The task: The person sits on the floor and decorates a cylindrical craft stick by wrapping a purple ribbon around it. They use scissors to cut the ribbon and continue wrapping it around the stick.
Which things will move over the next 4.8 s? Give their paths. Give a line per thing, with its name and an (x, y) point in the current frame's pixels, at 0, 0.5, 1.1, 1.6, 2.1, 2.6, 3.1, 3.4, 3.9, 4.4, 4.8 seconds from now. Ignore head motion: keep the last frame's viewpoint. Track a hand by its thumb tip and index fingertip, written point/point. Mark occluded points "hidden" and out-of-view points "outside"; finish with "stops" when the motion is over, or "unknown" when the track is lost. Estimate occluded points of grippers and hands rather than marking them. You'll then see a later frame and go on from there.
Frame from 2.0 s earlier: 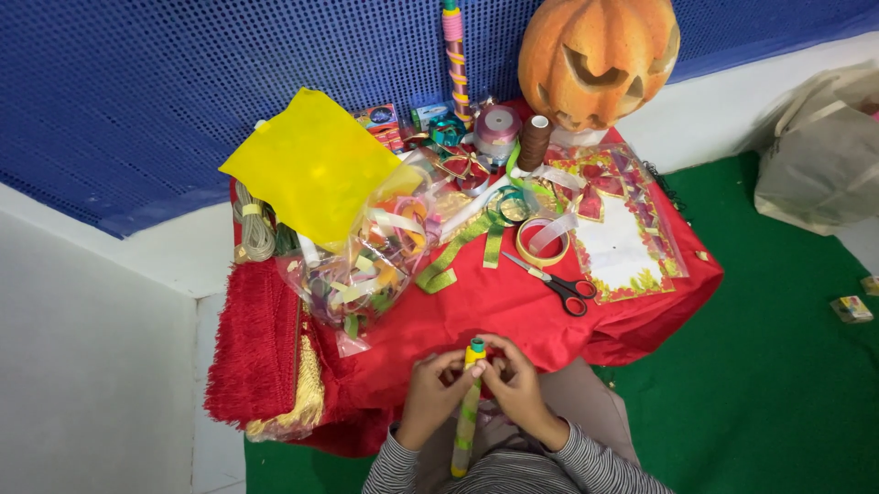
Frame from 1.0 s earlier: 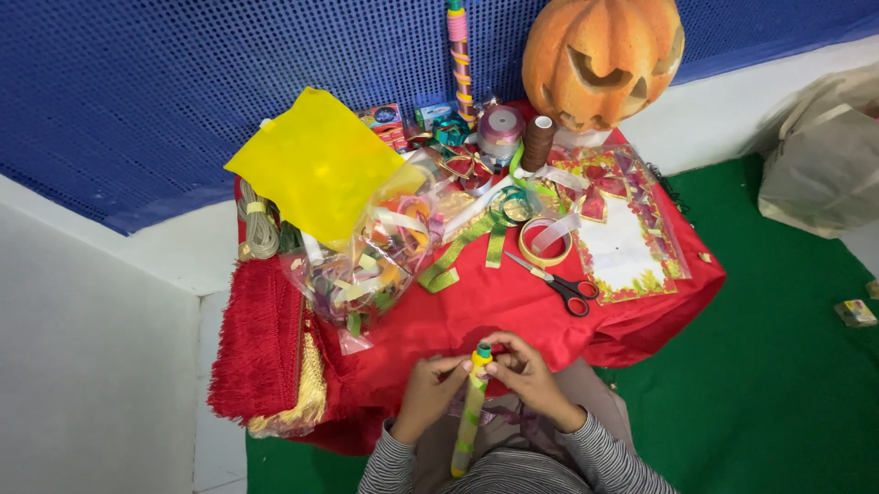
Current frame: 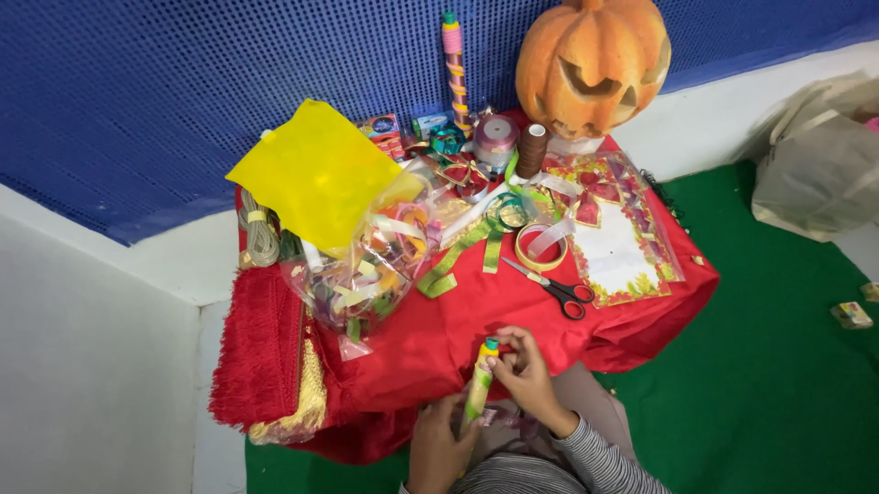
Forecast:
cylindrical craft stick with green spiral: (477, 398) (453, 381) (460, 369) (460, 373) (465, 376) (475, 386) (483, 389) (485, 383) (461, 368) stops
purple ribbon: (504, 416) (498, 411) (521, 386) (527, 379) (527, 378) (522, 388) (523, 392) (524, 391) (520, 380) (524, 380) (528, 378)
left hand: (479, 421)/(466, 399) (454, 390)/(450, 372) (462, 387)/(456, 368) (457, 390)/(458, 374) (456, 395)/(480, 385) (461, 405)/(488, 413) (465, 380)/(484, 371) (463, 381)/(484, 370) (469, 372)/(461, 360) (465, 371)/(468, 371) (468, 369)/(469, 374)
right hand: (491, 359)/(499, 336) (554, 280)/(542, 249) (494, 353)/(489, 340) (513, 330)/(508, 333) (499, 336)/(496, 336) (499, 345)/(482, 315) (499, 360)/(486, 332) (499, 346)/(487, 321) (491, 334)/(485, 309) (492, 336)/(493, 335) (496, 331)/(493, 332)

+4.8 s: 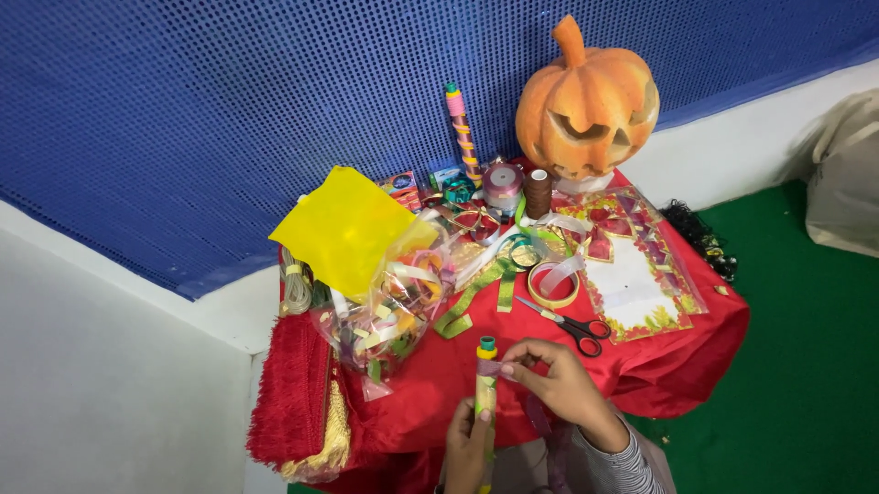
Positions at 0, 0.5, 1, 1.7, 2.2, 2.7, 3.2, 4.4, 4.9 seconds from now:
cylindrical craft stick with green spiral: (485, 409) (483, 410) (486, 410) (487, 413) (490, 418) (491, 421) (502, 412) (470, 375) (473, 379)
left hand: (486, 407)/(489, 413) (483, 409)/(486, 417) (487, 407)/(491, 412) (482, 409)/(498, 410) (480, 412)/(507, 418) (480, 419)/(506, 437) (486, 394)/(529, 395) (477, 376)/(464, 359) (482, 379)/(468, 361)
right hand: (502, 366)/(500, 368) (502, 361)/(503, 364) (508, 358)/(508, 362) (502, 365)/(502, 363) (503, 361)/(503, 359) (503, 368)/(493, 346) (502, 359)/(499, 345) (507, 365)/(506, 361) (514, 358)/(511, 358)

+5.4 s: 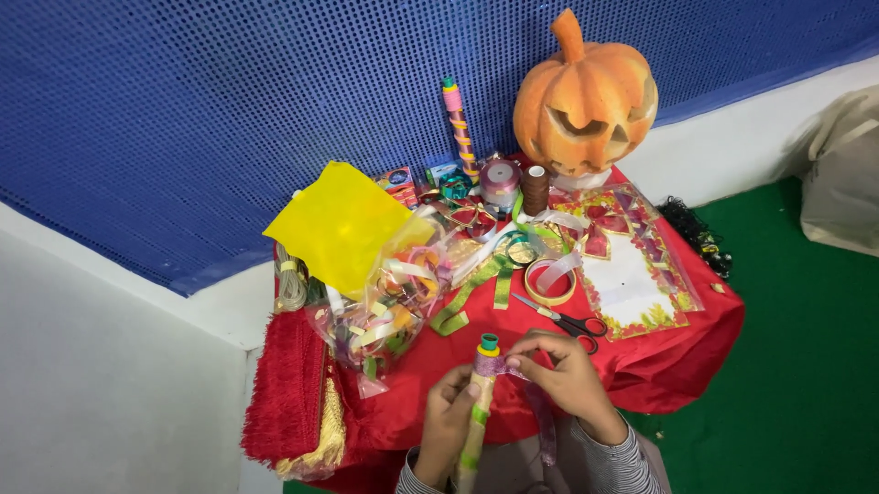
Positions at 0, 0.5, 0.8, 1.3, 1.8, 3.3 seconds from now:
cylindrical craft stick with green spiral: (477, 416) (483, 418) (486, 417) (484, 418) (483, 422) (499, 406)
purple ribbon: (540, 409) (540, 412) (538, 412) (537, 411) (534, 414) (529, 423)
left hand: (479, 383)/(486, 369) (479, 380)/(498, 387) (476, 376)/(501, 394) (475, 373)/(502, 391) (476, 381)/(506, 397) (509, 422)/(479, 372)
right hand: (507, 360)/(506, 360) (506, 362)/(508, 362) (503, 360)/(508, 354) (500, 361)/(506, 362) (506, 362)/(511, 350) (502, 386)/(502, 365)

